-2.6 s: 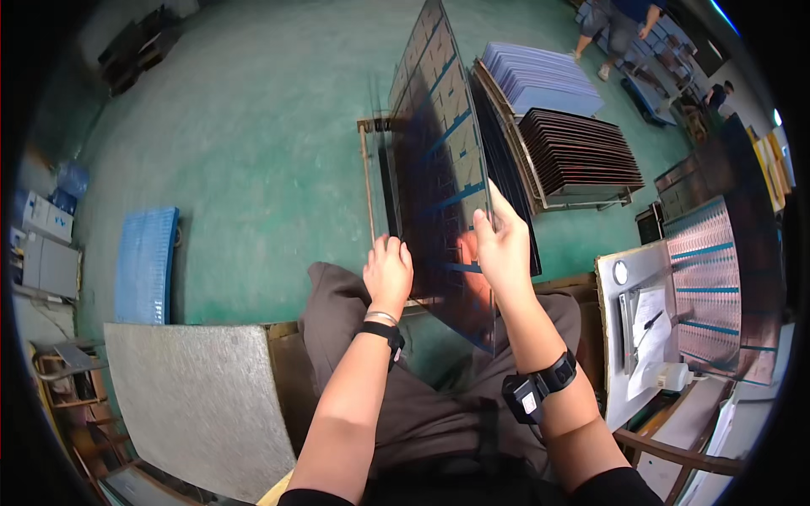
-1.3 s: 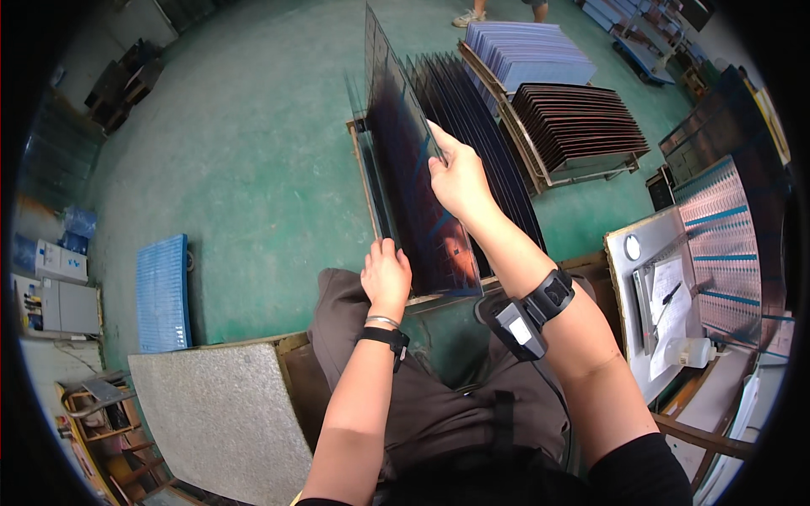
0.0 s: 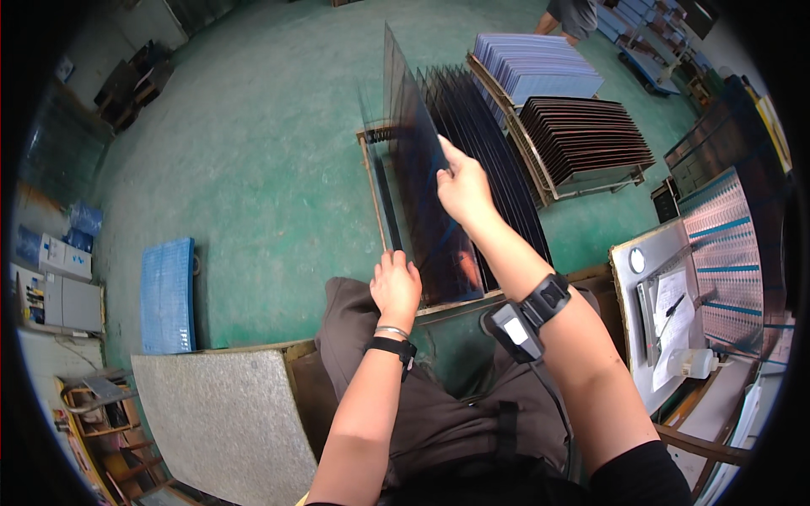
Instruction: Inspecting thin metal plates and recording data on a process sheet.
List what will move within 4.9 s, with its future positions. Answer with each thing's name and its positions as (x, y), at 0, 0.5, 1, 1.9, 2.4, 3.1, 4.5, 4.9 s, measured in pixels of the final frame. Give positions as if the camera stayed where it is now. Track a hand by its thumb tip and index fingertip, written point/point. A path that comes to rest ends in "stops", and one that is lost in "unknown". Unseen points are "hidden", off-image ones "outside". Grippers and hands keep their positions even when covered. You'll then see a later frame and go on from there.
copper plate with blue pattern: hidden hidden (392, 193) (296, 281) (380, 237) (452, 255) (513, 351) (490, 332)
left hand: (409, 264)/(399, 260) (411, 269)/(402, 271) (414, 269)/(405, 272) (157, 474)/(170, 451) (193, 425)/(206, 387) (250, 385)/(255, 372) (222, 412)/(197, 387) (251, 421)/(270, 369)
right hand: (440, 172)/(439, 137) (409, 203)/(408, 162) (430, 234)/(425, 202) (534, 255)/(518, 237) (566, 268)/(559, 250) (675, 280)/(664, 263) unknown

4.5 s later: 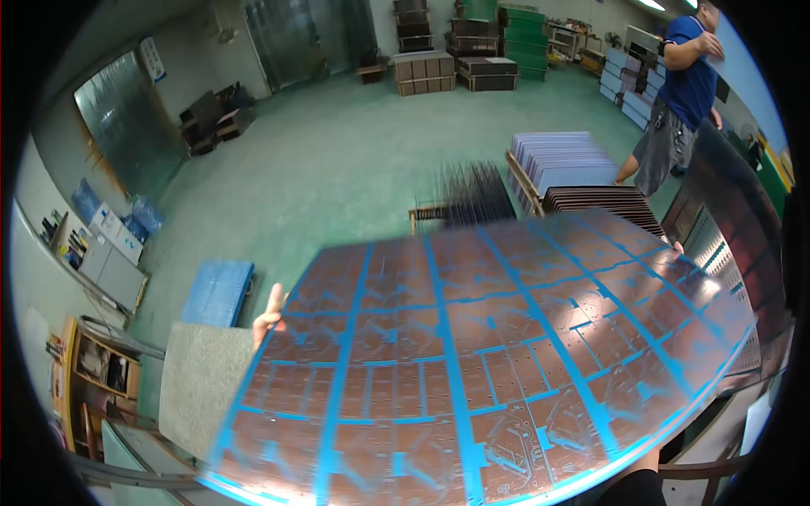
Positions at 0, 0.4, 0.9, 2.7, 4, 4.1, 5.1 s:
copper plate with blue pattern: (487, 335) (470, 310) (457, 294) (470, 275) (545, 191) (535, 187) (440, 243)
left hand: (271, 331)/(264, 307) (298, 328)/(322, 306) (334, 324)/(329, 301) (315, 355)/(302, 336) (423, 308)/(426, 293) (429, 310)/(434, 298) (419, 311)/(416, 300)

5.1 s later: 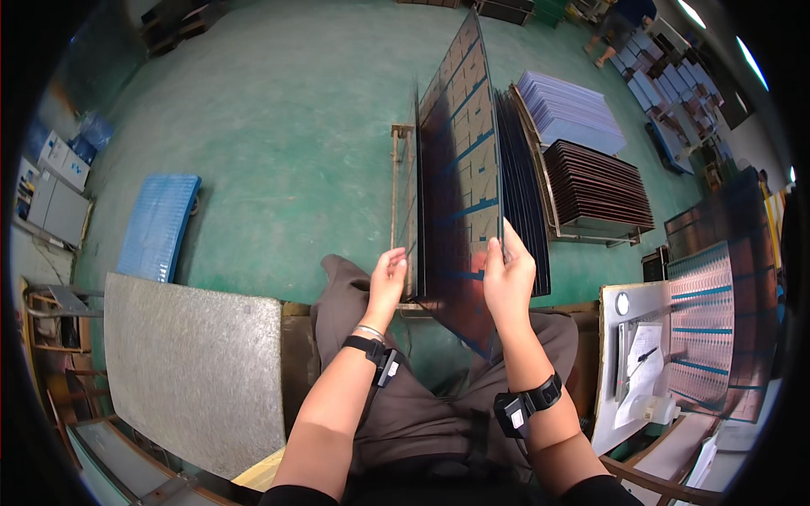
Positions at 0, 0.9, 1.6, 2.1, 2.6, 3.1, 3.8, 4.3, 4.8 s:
copper plate with blue pattern: (458, 190) (454, 174) (428, 184) hidden hidden hidden hidden hidden hidden
copper plate with blue pattern: hidden hidden (414, 190) (451, 169) (592, 221) (565, 225) (587, 247) (554, 205) (516, 272)
left hand: (408, 264)/(404, 248) (422, 277)/(409, 252) (412, 273)/(402, 247) (415, 269)/(408, 251) (376, 274)/(391, 301) (317, 309)/(345, 336) (248, 303)/(302, 276) (301, 316)/(306, 309) (252, 321)/(261, 304)
right hand: (494, 243)/(498, 217) (472, 188)/(475, 163) (418, 249)/(426, 229) (493, 201)/(497, 211) (702, 350)/(692, 326) (638, 353)/(627, 349) (661, 317)/(654, 318) (639, 317)/(633, 309) (647, 357)/(644, 345)

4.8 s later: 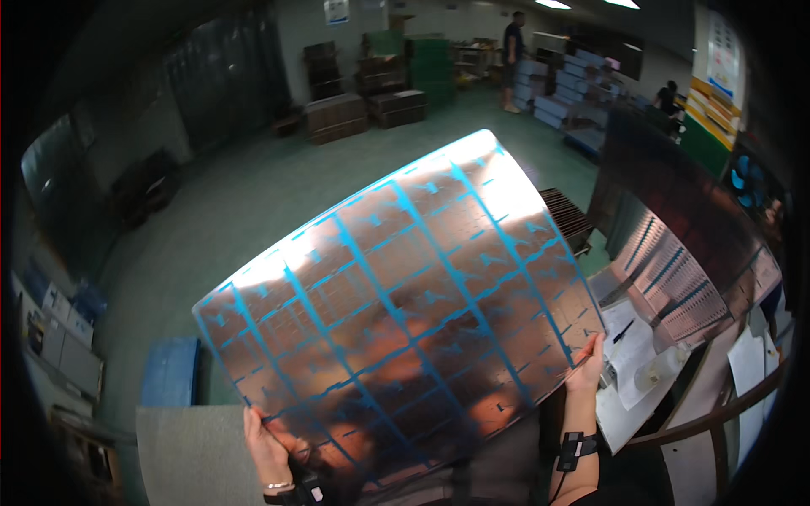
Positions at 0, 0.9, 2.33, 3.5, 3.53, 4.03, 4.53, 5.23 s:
copper plate with blue pattern: (408, 329) (397, 338) (393, 378) (395, 409) (404, 394) (431, 356) (413, 343) (413, 330)
left hand: (250, 409)/(255, 399) (246, 419)/(260, 409) (258, 405)/(282, 402) (231, 407)/(226, 398) (233, 412)/(228, 403) (281, 398)/(288, 373) (292, 406)/(286, 377) (314, 432)/(293, 397)
right hand: (605, 335)/(596, 328) (596, 345)/(581, 333) (590, 309)/(576, 305) (617, 317)/(615, 302) (615, 353)/(613, 338) (618, 368)/(612, 360) (587, 306)/(579, 304) (604, 335)/(594, 339)

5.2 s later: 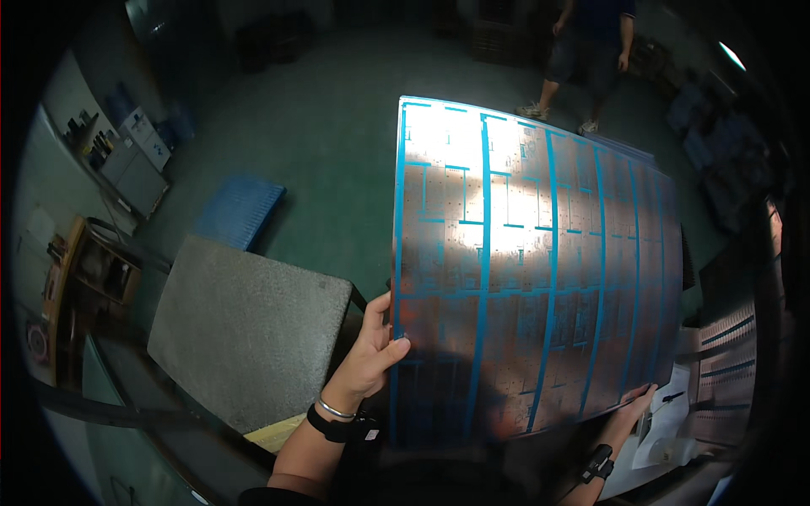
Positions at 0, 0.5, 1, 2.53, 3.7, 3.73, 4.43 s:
copper plate with blue pattern: (538, 278) (546, 276) (553, 257) (540, 273) (638, 214) (630, 212) (501, 202)
left hand: (412, 342)/(401, 290) (398, 334)/(396, 296) (347, 295)/(358, 302) (315, 315)/(329, 318) (450, 277)/(454, 276) (455, 276)/(458, 275) (468, 268)/(459, 276)
right hand: (658, 387)/(649, 385) (652, 390)/(643, 388) (655, 371)/(650, 359) (625, 351)/(622, 334) (694, 312)/(694, 294) (687, 306)/(687, 289) (530, 247)/(533, 229)

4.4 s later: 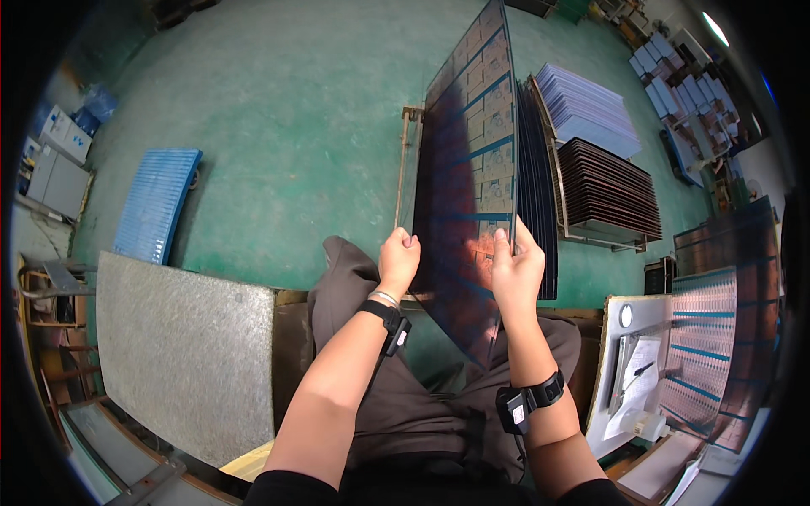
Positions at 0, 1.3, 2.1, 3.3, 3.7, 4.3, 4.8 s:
copper plate with blue pattern: (471, 190) (460, 162) (449, 180) hidden hidden hidden hidden
copper plate with blue pattern: hidden (423, 172) (417, 189) (447, 263) (457, 289) (490, 226) (502, 272)
left hand: (415, 236)/(405, 248) (416, 241)/(406, 254) (417, 216)/(401, 223) (272, 396)/(292, 379) (183, 359)/(239, 341) (308, 363)/(309, 341) (274, 339)/(281, 326)
right hand: (501, 231)/(505, 204) (458, 173)/(468, 139) (488, 293)/(487, 266) (594, 307)/(581, 305) (599, 329)/(587, 341) (629, 330)/(626, 314) (659, 355)/(662, 338)

